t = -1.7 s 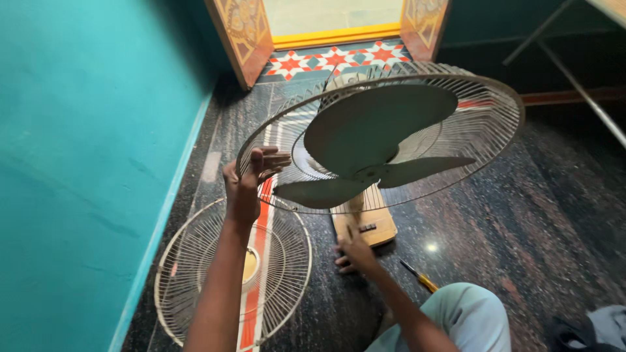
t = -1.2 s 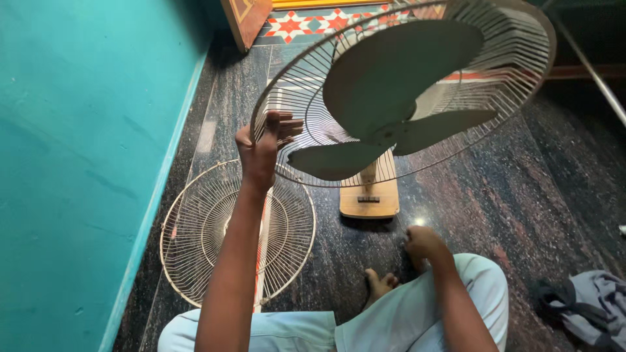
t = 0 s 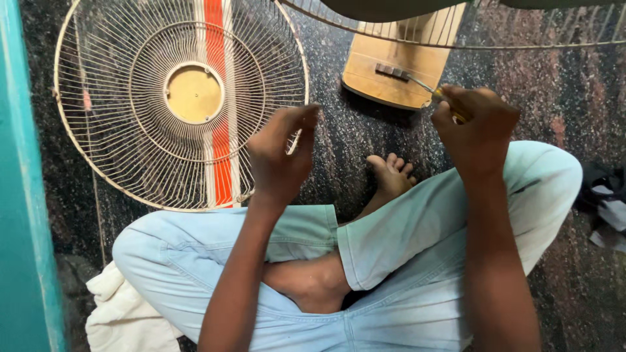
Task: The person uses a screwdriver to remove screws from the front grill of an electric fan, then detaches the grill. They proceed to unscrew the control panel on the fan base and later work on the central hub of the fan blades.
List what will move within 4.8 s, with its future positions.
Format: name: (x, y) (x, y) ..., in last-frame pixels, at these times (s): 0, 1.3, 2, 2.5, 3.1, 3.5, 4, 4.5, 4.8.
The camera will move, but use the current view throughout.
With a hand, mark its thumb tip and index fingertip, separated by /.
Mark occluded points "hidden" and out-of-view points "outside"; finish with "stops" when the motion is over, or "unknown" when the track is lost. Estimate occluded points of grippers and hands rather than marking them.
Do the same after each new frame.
yellow-handled screwdriver: (442, 99) (426, 103) (418, 103) (419, 101) (411, 99) (439, 107) (438, 109) (435, 107) (430, 106)
left hand: (312, 117)/(314, 107) (407, 195)/(408, 176) stops
right hand: (449, 105)/(448, 89) (429, 112)/(433, 99) (421, 110)/(425, 96) (419, 109)/(423, 98) (412, 111)/(414, 96) (443, 110)/(446, 99) (442, 114)/(445, 101) (439, 114)/(442, 101) (430, 112)/(436, 98)

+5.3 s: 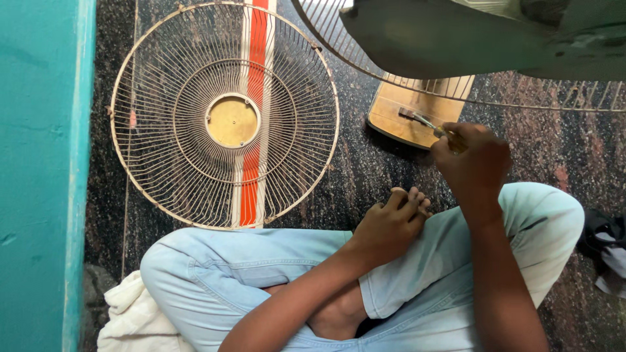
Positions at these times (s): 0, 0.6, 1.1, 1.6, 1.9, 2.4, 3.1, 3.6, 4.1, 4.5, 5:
yellow-handled screwdriver: (441, 133) (432, 131) (414, 130) (406, 133) (407, 127) (419, 133) (429, 131) (446, 136) (427, 140) (438, 152) (440, 159)
left hand: (420, 220)/(423, 202) (422, 218)/(423, 201) (415, 226)/(417, 218) (409, 228)/(411, 219) (408, 228)/(411, 218) (411, 230)/(415, 219) (416, 226)/(422, 215) (420, 225)/(431, 209) (415, 226)/(422, 215) (414, 224)/(423, 209) (421, 224)/(437, 203)
right hand: (444, 137)/(449, 126) (433, 139)/(438, 128) (412, 148)/(422, 145) (405, 158)/(413, 138) (404, 157)/(413, 133) (413, 159)/(425, 139) (423, 158)/(433, 145) (439, 158)/(446, 153) (424, 158)/(429, 150) (431, 166)/(437, 158) (440, 168)/(444, 161)

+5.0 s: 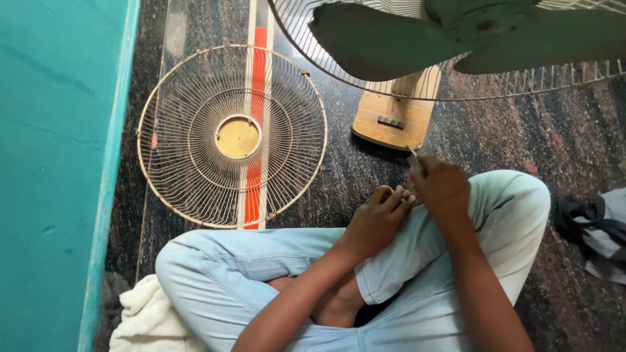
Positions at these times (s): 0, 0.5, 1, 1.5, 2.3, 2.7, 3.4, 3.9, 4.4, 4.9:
yellow-handled screwdriver: (417, 159) (409, 144) (406, 144) (402, 136) (404, 137) (413, 132) (405, 130) (420, 115) (423, 102) (416, 102)
left hand: (402, 216)/(414, 195) (403, 215)/(411, 196) (401, 215)/(413, 197) (402, 215)/(411, 198) (402, 217)/(413, 200) (397, 221)/(413, 205) stops
right hand: (417, 167)/(421, 162) (416, 155)/(417, 151) (411, 159)/(412, 151) (406, 154)/(406, 141) (408, 152)/(408, 139) (417, 146)/(414, 131) (410, 140)/(406, 130) (414, 120)/(413, 105) (424, 110)/(419, 94) (415, 105)/(412, 94)

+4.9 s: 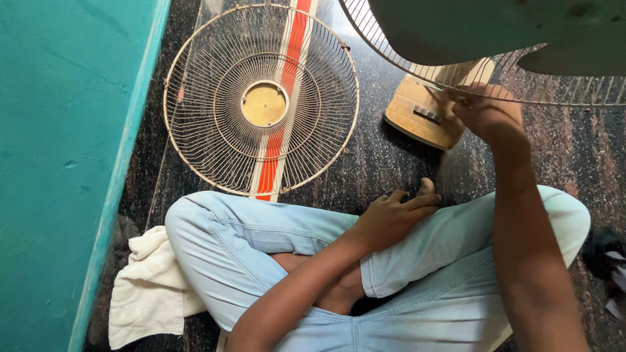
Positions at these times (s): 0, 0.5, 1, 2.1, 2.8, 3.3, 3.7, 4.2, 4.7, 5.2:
yellow-handled screwdriver: (456, 99) (453, 94) (465, 102) (461, 110) (459, 108) (466, 104) (477, 131) (476, 135) (445, 140) (439, 132)
left hand: (415, 218)/(432, 207) (416, 217)/(434, 206) (415, 218)/(434, 205) (419, 213)/(439, 196) (418, 212)/(437, 195) (418, 212)/(436, 194) (420, 213)/(438, 199) (433, 153)/(434, 149) (439, 150)/(444, 142) (397, 123)/(410, 102)
right hand: (454, 102)/(454, 90) (456, 98)/(455, 90) (468, 110)/(463, 94) (467, 99)/(471, 85) (463, 109)/(457, 99) (467, 110)/(473, 97) (480, 134)/(476, 121) (479, 144)/(478, 130) (444, 150)/(450, 135) (439, 148)/(440, 126)

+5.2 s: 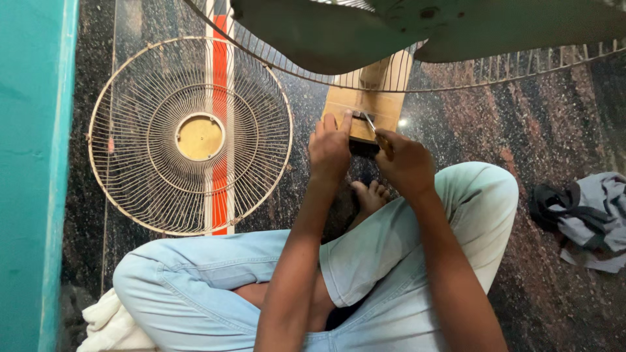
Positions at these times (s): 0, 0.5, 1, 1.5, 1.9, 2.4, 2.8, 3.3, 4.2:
yellow-handled screwdriver: (379, 137) (366, 128) (363, 131) (363, 132) (362, 129) (358, 130) (358, 131) (359, 131) (392, 134)
left hand: (340, 134)/(347, 112) (344, 137)/(352, 111) (340, 135)/(353, 111) (347, 129)/(353, 110) (347, 130)/(352, 109) (352, 136)/(350, 113) (351, 134)/(349, 113) (355, 136)/(353, 115) (354, 147)/(369, 117)
right hand: (381, 152)/(378, 131) (373, 149)/(369, 129) (367, 151)/(367, 134) (366, 140)/(364, 124) (364, 140)/(364, 123) (361, 143)/(360, 126) (359, 142)/(358, 126) (360, 143)/(358, 129) (391, 138)/(391, 125)

